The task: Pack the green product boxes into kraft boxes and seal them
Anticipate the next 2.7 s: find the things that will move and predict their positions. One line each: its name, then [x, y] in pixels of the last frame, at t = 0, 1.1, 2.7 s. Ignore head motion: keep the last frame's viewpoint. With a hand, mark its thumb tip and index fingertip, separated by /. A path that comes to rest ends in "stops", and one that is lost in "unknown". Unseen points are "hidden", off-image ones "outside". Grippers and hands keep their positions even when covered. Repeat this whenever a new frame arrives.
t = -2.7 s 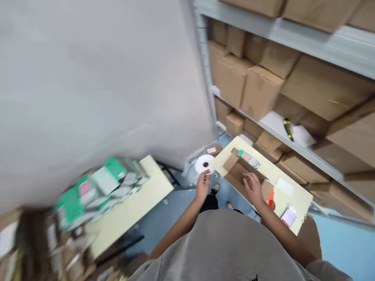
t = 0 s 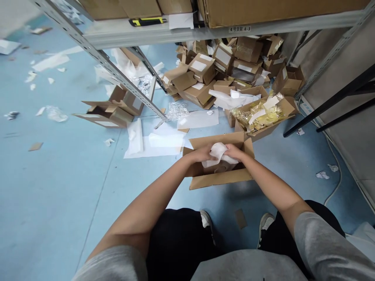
crumpled white packing sheet: [219, 154] [213, 143] hidden
right hand: [218, 157]/[217, 154] [225, 156]/[226, 152] unknown

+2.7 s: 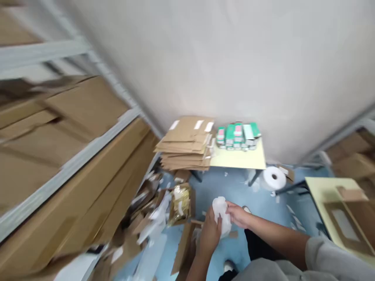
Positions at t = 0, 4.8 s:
right hand: [224, 215]/[218, 210] outside

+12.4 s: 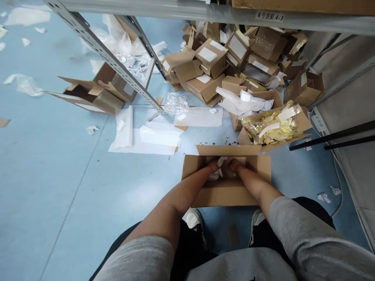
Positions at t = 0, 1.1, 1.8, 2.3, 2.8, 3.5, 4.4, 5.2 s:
right hand: [230, 166]/[228, 168] [234, 151]/[223, 164] unknown

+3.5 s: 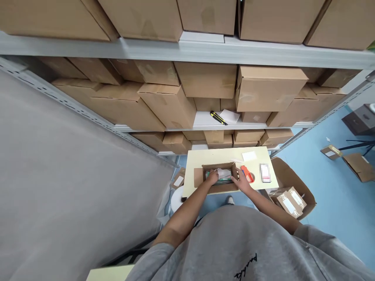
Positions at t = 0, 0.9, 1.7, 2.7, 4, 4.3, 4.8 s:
small crumpled white packing sheet: [223, 173] [215, 172] [215, 172] hidden hidden hidden hidden
orange and blue tape dispenser: [248, 174] [248, 174] [248, 174] [248, 174] [247, 173] [244, 163] [229, 163]
left hand: [218, 175]/[219, 172] [207, 182]/[195, 168] [197, 174]/[198, 168] [211, 179]/[216, 169] [214, 181]/[220, 174] [216, 174]/[218, 168] [211, 157]/[216, 163]
right hand: [231, 177]/[234, 167] [227, 178]/[225, 172] [224, 183]/[224, 182] [230, 179]/[225, 171] [243, 175]/[245, 177] [245, 164]/[245, 167] [233, 156]/[239, 166]

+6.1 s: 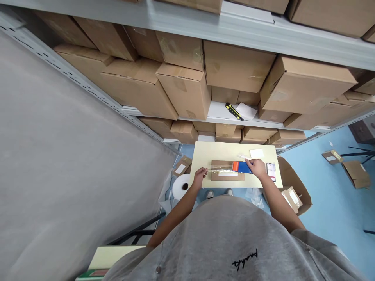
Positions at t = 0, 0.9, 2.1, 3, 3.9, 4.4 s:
orange and blue tape dispenser: [242, 167] [240, 165] [239, 165] [254, 169] [254, 171] [250, 169]
left hand: [208, 168]/[206, 173] [208, 166]/[207, 172] [208, 163]/[202, 163] [222, 179]/[227, 162] [235, 182]/[242, 169] [234, 181]/[241, 169]
right hand: [245, 159]/[250, 169] [243, 157]/[249, 167] [240, 158]/[246, 168] [255, 163]/[260, 172] [249, 169]/[256, 171] [246, 167]/[253, 166]

